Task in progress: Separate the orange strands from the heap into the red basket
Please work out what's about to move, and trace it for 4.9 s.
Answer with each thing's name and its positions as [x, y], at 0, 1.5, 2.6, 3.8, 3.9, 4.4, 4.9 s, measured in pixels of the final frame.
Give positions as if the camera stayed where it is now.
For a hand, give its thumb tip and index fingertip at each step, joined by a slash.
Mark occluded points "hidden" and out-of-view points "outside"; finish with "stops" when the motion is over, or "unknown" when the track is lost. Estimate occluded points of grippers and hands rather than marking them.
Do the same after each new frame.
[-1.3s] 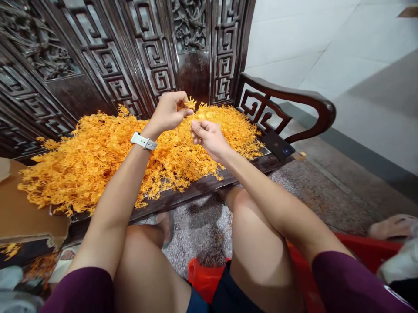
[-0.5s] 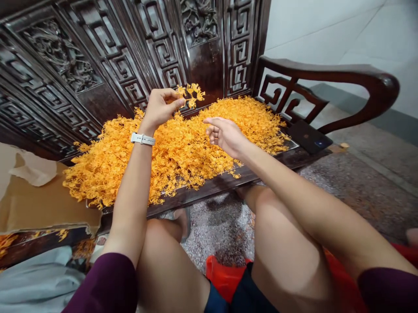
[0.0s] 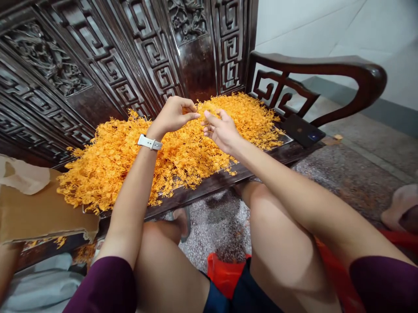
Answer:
orange branched plastic sprig: [198, 110] [185, 101] [180, 104] [188, 109] [176, 111] [174, 100] [177, 97]
left hand: [202, 115]/[196, 116] [184, 108]/[182, 110] [180, 110]/[180, 111] [186, 114]/[188, 117] [179, 112]/[179, 114] [176, 95]/[174, 100] [176, 88]/[176, 94]
right hand: [204, 109]/[211, 110] [212, 121]/[215, 123] [188, 154]/[184, 158] [186, 156]/[194, 159] [187, 228]/[191, 227] [207, 112]/[210, 115] [202, 125]/[196, 134]

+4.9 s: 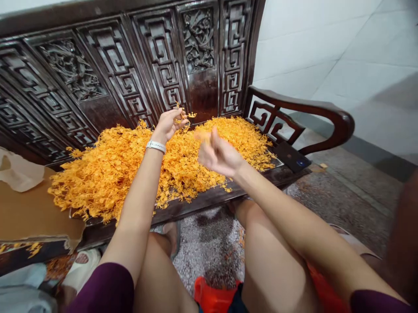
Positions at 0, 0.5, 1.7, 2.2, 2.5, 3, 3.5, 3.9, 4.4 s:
orange branched plastic sprig: [184, 116] [198, 119] [185, 114] [208, 120] [203, 122] [181, 118] [175, 117] [187, 112] [213, 116]
left hand: [184, 109]/[183, 113] [203, 120]/[200, 124] [191, 111]/[190, 115] [214, 133]/[214, 129] [210, 131]/[203, 133] [188, 119]/[182, 125] [180, 114]/[178, 121] [192, 110]/[188, 118] [212, 119]/[213, 123]
right hand: [207, 144]/[199, 151] [206, 131]/[208, 135] [199, 138]/[200, 141] [209, 136]/[213, 136] [208, 137]/[212, 135] [185, 199]/[185, 198] [204, 134]/[203, 135] [192, 149]/[194, 143] [195, 141]/[200, 137]

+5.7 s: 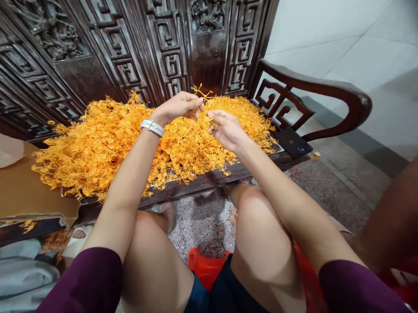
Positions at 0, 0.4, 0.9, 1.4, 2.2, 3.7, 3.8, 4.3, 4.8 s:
orange branched plastic sprig: [202, 97] [206, 93] [207, 95] [211, 93] [208, 91] [229, 112] [220, 105] [177, 97] [201, 94]
left hand: [208, 100]/[202, 111] [215, 106]/[202, 107] [215, 113]/[204, 111] [216, 111]/[208, 108] [213, 112]/[203, 106] [239, 117]/[229, 114] [232, 108]/[224, 106] [185, 92]/[180, 93] [207, 107]/[202, 104]
right hand: [207, 115]/[210, 114] [212, 107]/[215, 114] [209, 114]/[218, 113] [213, 113]/[220, 115] [208, 117]/[214, 120] [182, 154]/[181, 145] [187, 198]/[178, 190] [221, 113]/[220, 116] [211, 115]/[215, 120]

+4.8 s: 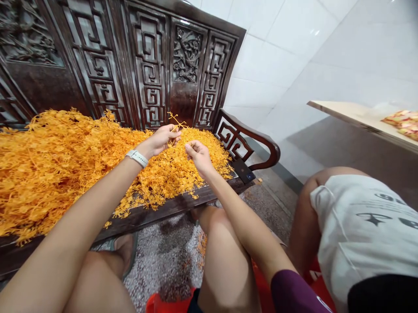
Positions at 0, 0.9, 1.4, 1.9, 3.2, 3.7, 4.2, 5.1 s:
orange branched plastic sprig: [176, 124] [165, 123] [178, 128] hidden [152, 121] [160, 121] [151, 121] [165, 120]
left hand: [180, 136]/[176, 133] [172, 131]/[167, 130] [185, 140]/[181, 137] unknown
right hand: [183, 143]/[186, 148] [166, 152]/[171, 155] [179, 146]/[185, 150] [159, 179]/[160, 183] [171, 245]/[173, 238] [175, 146]/[180, 147] [167, 220]/[165, 218] [166, 149]/[172, 153]

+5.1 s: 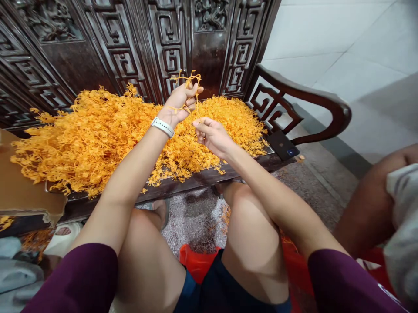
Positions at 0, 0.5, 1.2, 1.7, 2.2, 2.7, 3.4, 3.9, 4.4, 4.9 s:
orange branched plastic sprig: [189, 89] [172, 91] [193, 90] [206, 100] [212, 97] [234, 85] [235, 83] [248, 77] [234, 97] [253, 83]
left hand: [199, 89]/[195, 84] [177, 88]/[174, 86] [200, 81]/[204, 90] [213, 94]/[217, 96] [217, 88]/[213, 106] [174, 76]/[177, 87] [182, 86]/[183, 94] [183, 90]/[184, 97] [185, 92]/[186, 99] [187, 94]/[188, 102]
right hand: [192, 121]/[198, 126] [197, 145]/[185, 153] [194, 126]/[198, 122] [206, 109]/[209, 118] [211, 111]/[212, 121] [222, 107]/[225, 114] [232, 102]/[229, 105] [233, 103]/[239, 107] [233, 104]/[237, 107] [242, 97]/[239, 110]

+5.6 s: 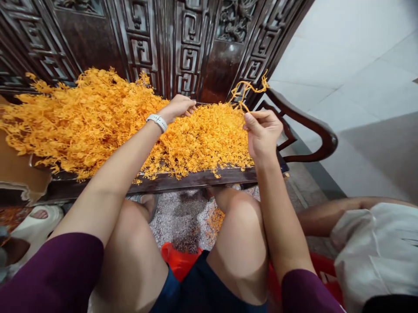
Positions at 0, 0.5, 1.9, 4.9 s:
orange branched plastic sprig: [247, 92] [251, 106] [251, 107] hidden
left hand: [196, 102]/[195, 109] [222, 101]/[217, 101] [237, 120]/[241, 113] [167, 115]/[169, 128]
right hand: [247, 113]/[251, 118] [245, 112]/[247, 121] [258, 107]/[252, 121] [164, 128]/[163, 131]

